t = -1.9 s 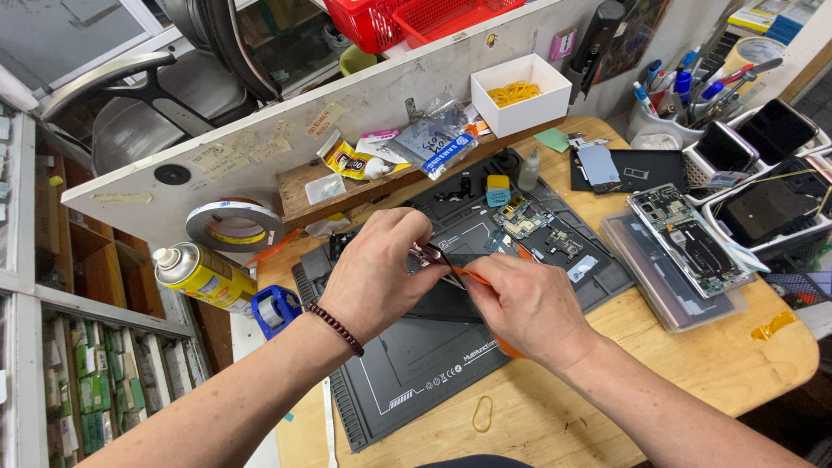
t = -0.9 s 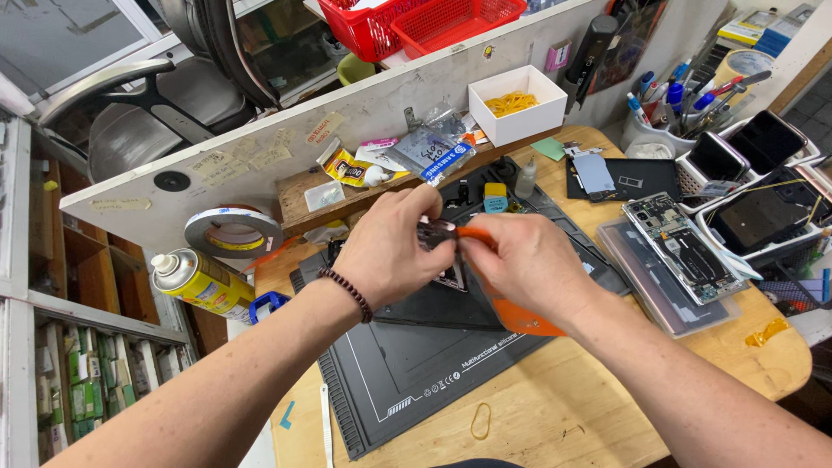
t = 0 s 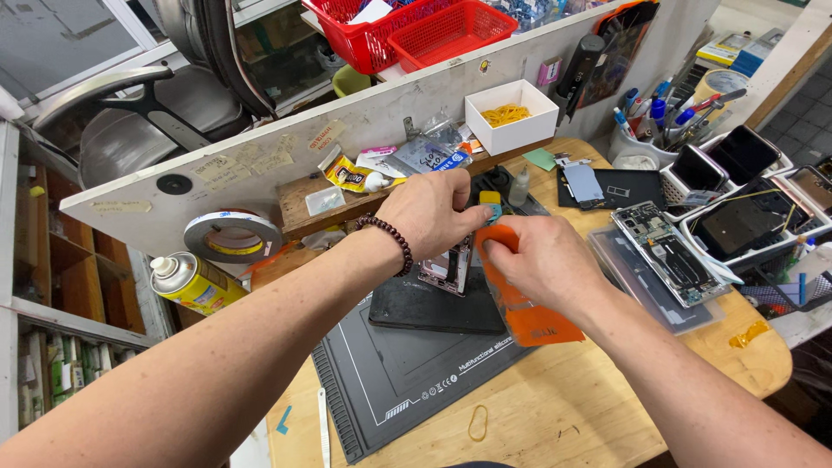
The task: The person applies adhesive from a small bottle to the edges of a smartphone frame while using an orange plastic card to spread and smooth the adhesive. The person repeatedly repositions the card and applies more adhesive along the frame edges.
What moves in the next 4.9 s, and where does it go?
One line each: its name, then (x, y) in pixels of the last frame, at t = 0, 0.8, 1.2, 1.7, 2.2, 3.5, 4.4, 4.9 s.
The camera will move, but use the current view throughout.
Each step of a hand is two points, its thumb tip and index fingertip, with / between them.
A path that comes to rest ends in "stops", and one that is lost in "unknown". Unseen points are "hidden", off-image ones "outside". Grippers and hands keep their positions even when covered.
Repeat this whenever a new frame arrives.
pink smartphone frame: (446, 260) (446, 260) (449, 259) (446, 261) (447, 265) (449, 265) (448, 264) (430, 251)
orange plastic card: (526, 291) (514, 290) (513, 297) (519, 301) (518, 305) (513, 312) (512, 311) (509, 257)
left hand: (488, 214)/(450, 214) (484, 215)/(448, 216) (483, 217)/(450, 214) (481, 227)/(451, 217) (484, 227)/(454, 216) (482, 229)/(456, 220) (483, 230)/(455, 218) (435, 207)/(403, 203)
right hand: (492, 245)/(494, 244) (481, 260)/(483, 256) (481, 255)/(482, 250) (475, 252)/(484, 253) (478, 257)/(485, 256) (477, 264)/(485, 264) (475, 263)/(484, 263) (531, 184)/(519, 195)

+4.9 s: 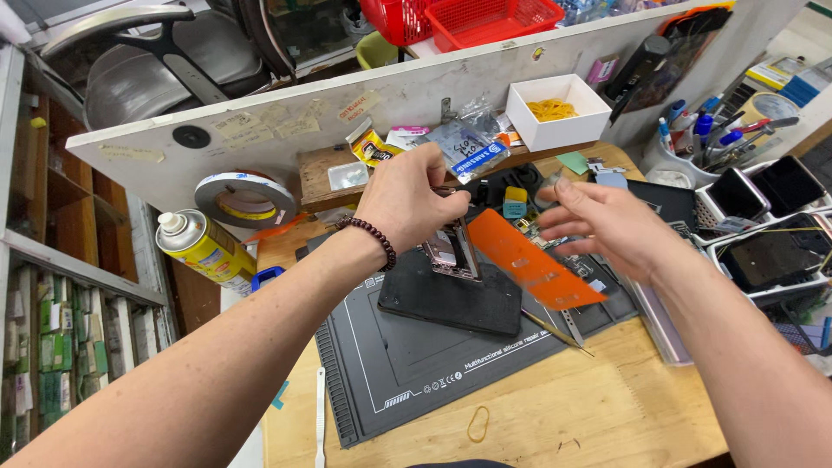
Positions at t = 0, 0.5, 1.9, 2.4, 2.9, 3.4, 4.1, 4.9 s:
pink smartphone frame: (449, 243) (437, 258) (431, 259) (429, 261) (431, 261) (433, 250) (448, 247) (472, 253)
orange plastic card: (530, 260) (489, 210) (467, 192) (463, 193) (475, 194) (515, 221) (538, 243) (542, 306)
small translucent adhesive bottle: (549, 191) (557, 187) (459, 239) (455, 239) (495, 231) (600, 247) (602, 217) (602, 217)
left hand: (461, 198)/(428, 189) (420, 203)/(391, 216) (400, 205)/(383, 216) (395, 209)/(380, 219) (402, 206)/(382, 218) (425, 191)/(397, 196) (461, 187)/(433, 185) (524, 214)/(490, 203)
right hand: (561, 186)/(543, 195) (551, 192)/(563, 176) (475, 250)/(461, 220) (471, 247)/(457, 219) (495, 241)/(505, 208) (605, 243)/(597, 230) (618, 196)/(629, 181) (512, 246)/(511, 244)

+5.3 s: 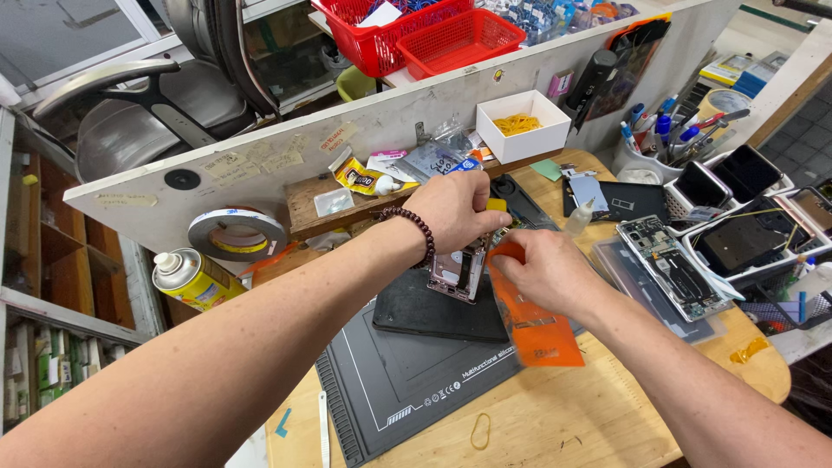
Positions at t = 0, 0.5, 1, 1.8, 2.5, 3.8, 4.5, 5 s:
orange plastic card: (533, 312) (528, 315) (529, 320) (527, 328) (502, 270) (504, 271) (499, 275) (496, 279)
right hand: (499, 262)/(502, 263) (492, 266)/(497, 268) (490, 271)/(498, 273) (489, 279)/(495, 279) (486, 277)/(492, 272) (486, 271)/(491, 269) (490, 282)/(493, 278) (485, 283)/(494, 283)

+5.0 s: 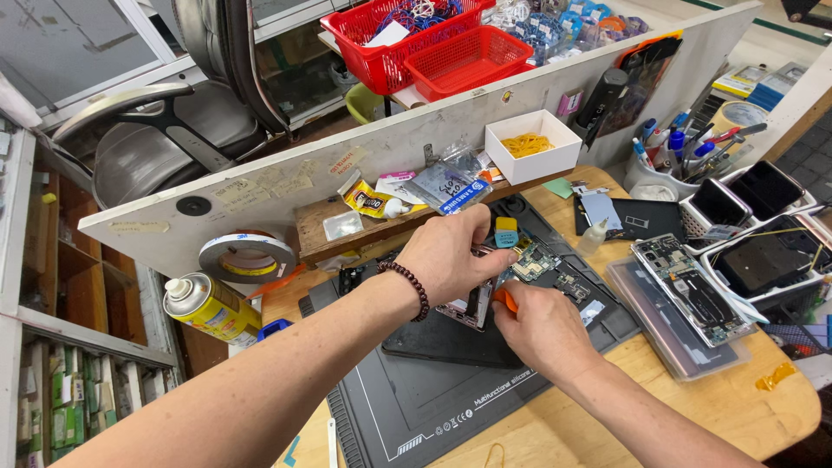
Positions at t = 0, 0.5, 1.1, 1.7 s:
right hand: (496, 304)/(506, 304) (496, 307)/(504, 304) (496, 319)/(503, 316) (496, 294)/(499, 285)

